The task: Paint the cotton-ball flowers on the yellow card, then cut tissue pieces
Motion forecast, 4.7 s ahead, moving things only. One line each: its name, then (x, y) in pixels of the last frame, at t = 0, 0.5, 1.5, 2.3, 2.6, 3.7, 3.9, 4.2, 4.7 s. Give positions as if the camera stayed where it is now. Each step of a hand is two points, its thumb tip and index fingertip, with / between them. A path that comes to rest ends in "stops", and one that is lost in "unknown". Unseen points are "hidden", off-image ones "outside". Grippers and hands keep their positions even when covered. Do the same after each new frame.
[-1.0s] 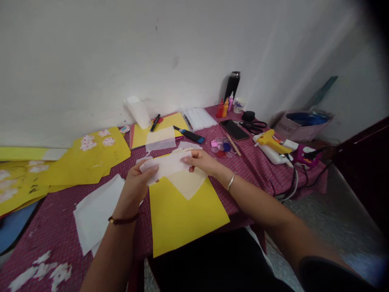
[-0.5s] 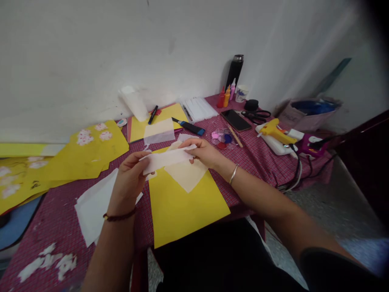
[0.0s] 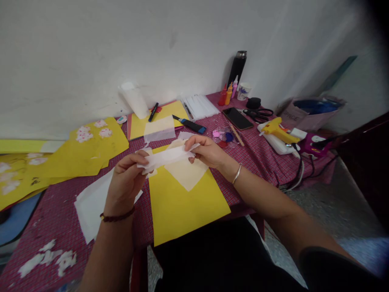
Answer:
white tissue piece: (167, 157) (166, 158) (159, 157) (124, 157) (115, 159) (123, 158) (127, 155) (132, 159) (137, 159)
blue and black utility knife: (190, 125) (190, 125) (190, 125) (184, 122) (185, 122) (176, 160) (177, 157) stops
left hand: (148, 166)/(145, 165) (147, 167)/(143, 166) (145, 150)/(155, 149) (133, 157)/(124, 156) (134, 155)/(128, 156) (132, 155)/(122, 158) (139, 154)/(130, 157) (149, 156)/(143, 156) (158, 161)/(153, 153)
right hand: (187, 149)/(188, 150) (188, 153)/(189, 151) (181, 163)/(175, 163) (191, 127)/(189, 125) (192, 128)/(191, 123) (191, 163)/(181, 155) stops

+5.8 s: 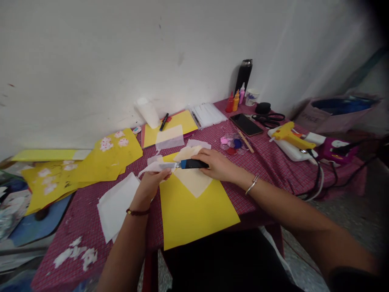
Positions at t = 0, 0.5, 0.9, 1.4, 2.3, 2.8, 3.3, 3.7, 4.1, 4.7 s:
white tissue piece: (157, 166) (152, 168) (152, 169) (160, 166) (158, 170) (155, 168) (157, 166) (159, 167) (161, 166) (165, 169)
left hand: (171, 169)/(169, 172) (170, 173)/(166, 177) (160, 163)/(164, 165) (156, 159)/(169, 160) (176, 168)/(173, 178) (171, 167)/(169, 171) (163, 166)/(158, 162) (168, 165)/(165, 163) (168, 163)/(167, 168) (176, 173)/(173, 176)

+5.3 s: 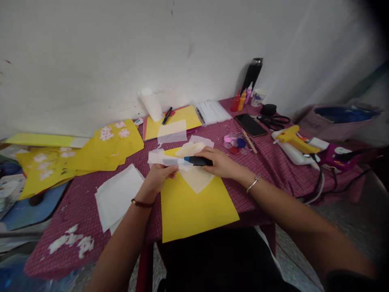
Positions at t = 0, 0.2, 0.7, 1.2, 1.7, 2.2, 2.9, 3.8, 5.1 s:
white tissue piece: (168, 161) (171, 162) (172, 162) (169, 160) (170, 161) (173, 160) (173, 161) (177, 164) (180, 166)
left hand: (179, 167)/(176, 169) (182, 167)/(178, 170) (179, 164)/(176, 171) (176, 163)/(174, 170) (184, 168)/(181, 172) (171, 156)/(175, 164) (176, 162)/(172, 169) (174, 158)/(175, 163) (181, 164)/(178, 168)

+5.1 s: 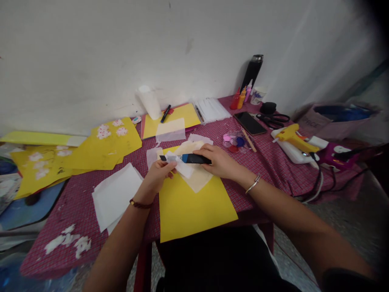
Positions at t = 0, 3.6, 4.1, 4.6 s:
white tissue piece: (178, 165) hidden hidden (127, 159)
blue and black utility knife: (190, 158) (222, 121) (219, 122) (203, 137)
stack of white tissue sheets: (116, 195) hidden (203, 109) (203, 109)
right hand: (203, 163)/(192, 155) (225, 135)/(225, 120) (224, 136)/(223, 119) (211, 149)/(206, 136)

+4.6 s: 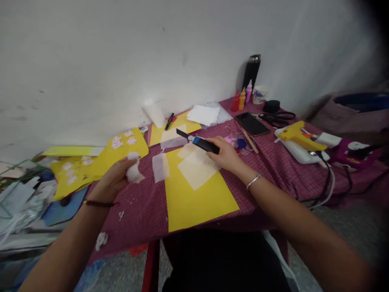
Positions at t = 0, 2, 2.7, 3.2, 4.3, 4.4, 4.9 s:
white tissue piece: (134, 166) (182, 157) (178, 158) (177, 158) (176, 160) (174, 159) (182, 161)
blue and black utility knife: (200, 143) (191, 170) stops
left hand: (141, 162)/(140, 160) (161, 152)/(168, 147) (172, 162)/(170, 161) (165, 163)/(163, 161) (164, 162)/(159, 159) (161, 161)/(158, 158) (157, 160)/(155, 159)
right hand: (209, 153)/(204, 141) (183, 158)/(182, 154) (188, 155)/(189, 153) (191, 153)/(192, 152) (191, 151)/(194, 156) (189, 155)/(194, 155) (194, 151)/(196, 149)

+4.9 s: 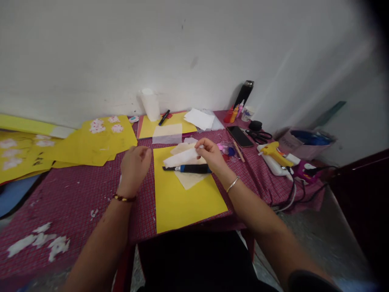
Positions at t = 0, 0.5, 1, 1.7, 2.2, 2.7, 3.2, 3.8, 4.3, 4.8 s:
white tissue piece: (181, 157) (181, 160) (169, 157) (164, 161) (185, 183) (187, 179) (180, 170) (136, 151) (142, 151) (153, 153)
blue and black utility knife: (188, 169) (188, 169) (188, 169) (188, 169) (188, 169) (188, 169) (188, 169) (184, 168) (182, 162) (183, 162)
left hand: (153, 153)/(151, 151) (192, 173)/(197, 174) (180, 164)/(180, 149) (172, 159)/(173, 164) (191, 181)/(185, 186) (193, 187)/(188, 191) (184, 173)/(182, 175) (139, 149)/(134, 147) (142, 148)/(137, 150) (152, 152)/(147, 152)
right hand: (196, 149)/(196, 148) (190, 153)/(191, 152) (190, 155)/(189, 154) (187, 162)/(182, 156) (177, 174)/(180, 172) (183, 160)/(190, 169) (186, 156)/(187, 164) (189, 172)/(186, 168) (188, 168)/(181, 160) (187, 167)/(182, 159)

